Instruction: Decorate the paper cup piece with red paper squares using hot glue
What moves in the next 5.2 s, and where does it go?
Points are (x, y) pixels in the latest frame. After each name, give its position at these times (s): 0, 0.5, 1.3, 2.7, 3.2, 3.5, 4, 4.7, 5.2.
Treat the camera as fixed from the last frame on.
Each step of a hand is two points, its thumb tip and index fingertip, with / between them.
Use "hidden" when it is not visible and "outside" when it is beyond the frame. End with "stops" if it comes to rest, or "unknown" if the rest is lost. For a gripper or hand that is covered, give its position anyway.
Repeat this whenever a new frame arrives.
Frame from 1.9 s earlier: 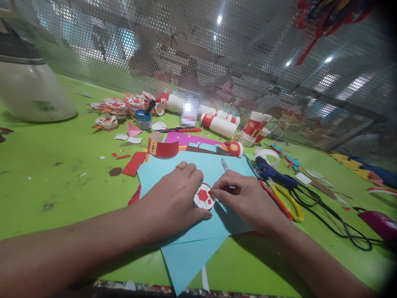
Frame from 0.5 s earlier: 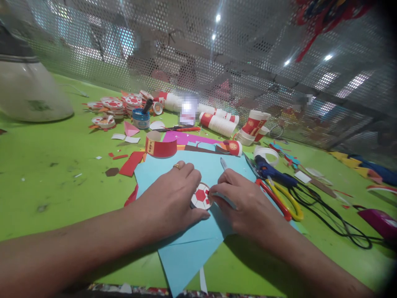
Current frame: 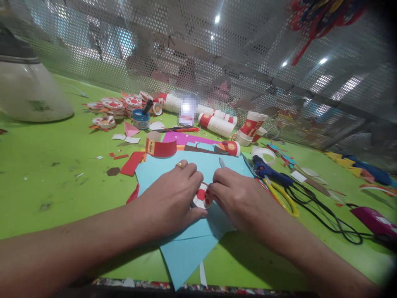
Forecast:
silver pen: (222, 164) (222, 164) (222, 164) (222, 164) (231, 179) (266, 169) (265, 183) (263, 189) (260, 189)
left hand: (204, 211)/(195, 197) (206, 212)/(193, 198) (205, 213)/(194, 200) (203, 207)/(194, 197) (205, 208)/(204, 180) (204, 207)/(207, 188) (202, 207)/(206, 185) (205, 206)/(203, 198) (204, 205)/(203, 199)
right hand: (216, 197)/(214, 202) (213, 191)/(211, 201) (212, 192)/(211, 202) (273, 160)/(269, 167) (228, 179)/(225, 178) (246, 168)/(242, 168) (241, 182)/(237, 189) (236, 188)/(234, 195) (234, 188)/(232, 194)

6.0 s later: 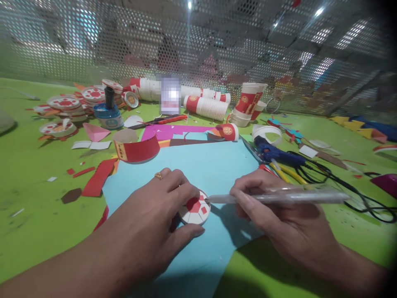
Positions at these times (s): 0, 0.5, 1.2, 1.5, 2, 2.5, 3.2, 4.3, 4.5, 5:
silver pen: (277, 198) (277, 198) (297, 195) (303, 185) (302, 186) (307, 164) (283, 158) (255, 173) (260, 174) (259, 175)
left hand: (200, 218)/(199, 209) (198, 220)/(197, 212) (200, 219)/(194, 214) (200, 221)/(201, 214) (199, 221)/(202, 214) (195, 219)/(200, 195) (153, 186)/(163, 186) (165, 209)/(165, 223) (167, 208)/(163, 223) (167, 211)/(161, 222)
right hand: (237, 193)/(234, 203) (238, 194)/(235, 205) (247, 186)/(244, 200) (254, 175)/(251, 189) (254, 177)/(251, 190) (269, 157)/(266, 169) (254, 152)/(245, 151) (239, 169)/(232, 164) stops

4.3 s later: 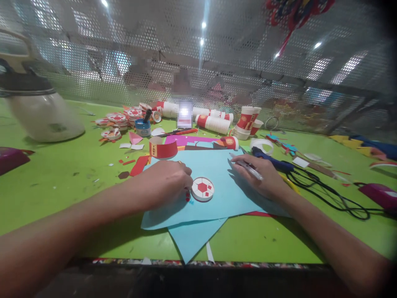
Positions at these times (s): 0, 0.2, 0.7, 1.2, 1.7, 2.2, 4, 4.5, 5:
silver pen: (246, 168) (249, 168) (249, 169) (238, 176) (235, 180) stops
blue hot glue gun: (270, 161) (270, 161) (270, 161) (270, 161) (270, 161) (270, 161) (308, 153) (323, 127) (265, 166)
small red paper square: hidden hidden hidden hidden (196, 173) (203, 175) (205, 213) stops
left hand: (183, 187)/(182, 197) (184, 187)/(181, 198) (184, 190)/(180, 197) (182, 188)/(178, 195) (197, 172)/(193, 178) (210, 175)/(202, 182) (203, 205)/(201, 217) (205, 205)/(200, 216) (202, 205)/(202, 214)
right hand: (236, 166)/(232, 164) (237, 166)/(232, 164) (236, 167)/(231, 165) (243, 179)/(226, 174) (236, 169)/(226, 166) (222, 177)/(215, 181) (310, 162)/(307, 158) (323, 132)/(318, 141) (270, 179)/(265, 183)

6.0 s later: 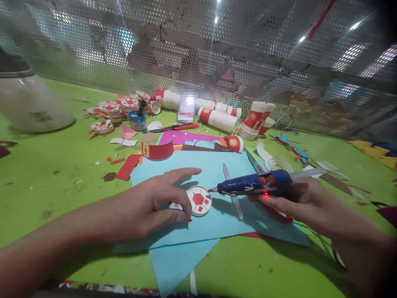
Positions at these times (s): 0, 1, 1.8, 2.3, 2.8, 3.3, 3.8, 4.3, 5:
blue hot glue gun: (256, 184) hidden (250, 190) (249, 190) stops
small red paper square: (190, 220) (194, 231) (198, 222) stops
left hand: (187, 217)/(189, 226) (193, 223)/(190, 236) (196, 216)/(192, 229) (196, 215)/(194, 228) (195, 215)/(192, 229) (195, 216)/(191, 229) (195, 216)/(194, 228) (195, 216)/(194, 228) (195, 217)/(191, 230)

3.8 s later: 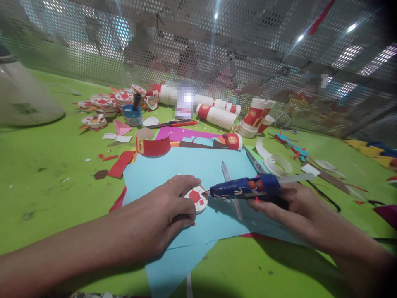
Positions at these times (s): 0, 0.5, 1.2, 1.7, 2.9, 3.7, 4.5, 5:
round white paper cup piece with red pattern: (196, 199) (196, 199) (196, 199) (196, 199) (194, 201) (191, 204) (190, 208) (190, 208)
blue hot glue gun: (247, 188) (247, 188) (247, 188) (248, 188) hidden (255, 165) (257, 168) (257, 168)
small red paper square: (194, 223) (194, 223) (194, 225) (194, 224) (190, 224) hidden (194, 204) (197, 213)
left hand: (192, 216)/(190, 229) (192, 216)/(190, 229) (191, 217)/(187, 231) (192, 217)/(189, 230) (188, 219)/(186, 228) (184, 221)/(184, 225) (193, 207)/(190, 216) (201, 211)/(197, 223)

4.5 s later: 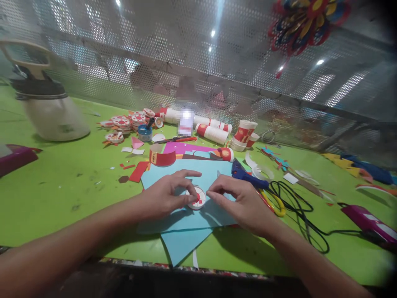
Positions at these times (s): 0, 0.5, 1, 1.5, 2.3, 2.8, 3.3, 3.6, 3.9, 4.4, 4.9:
left hand: (198, 198)/(195, 206) (203, 200)/(201, 209) (202, 200)/(201, 205) (199, 211)/(205, 193) (198, 208)/(202, 194) (198, 210)/(202, 189) stops
right hand: (210, 192)/(209, 201) (203, 200)/(203, 209) (206, 198)/(206, 208) (210, 194)/(211, 203) (209, 194)/(209, 203) (209, 196)/(208, 204) (209, 197)/(208, 205) (208, 195)/(208, 203) (208, 196)/(208, 203) (209, 197)/(208, 204) (210, 195)/(211, 201)

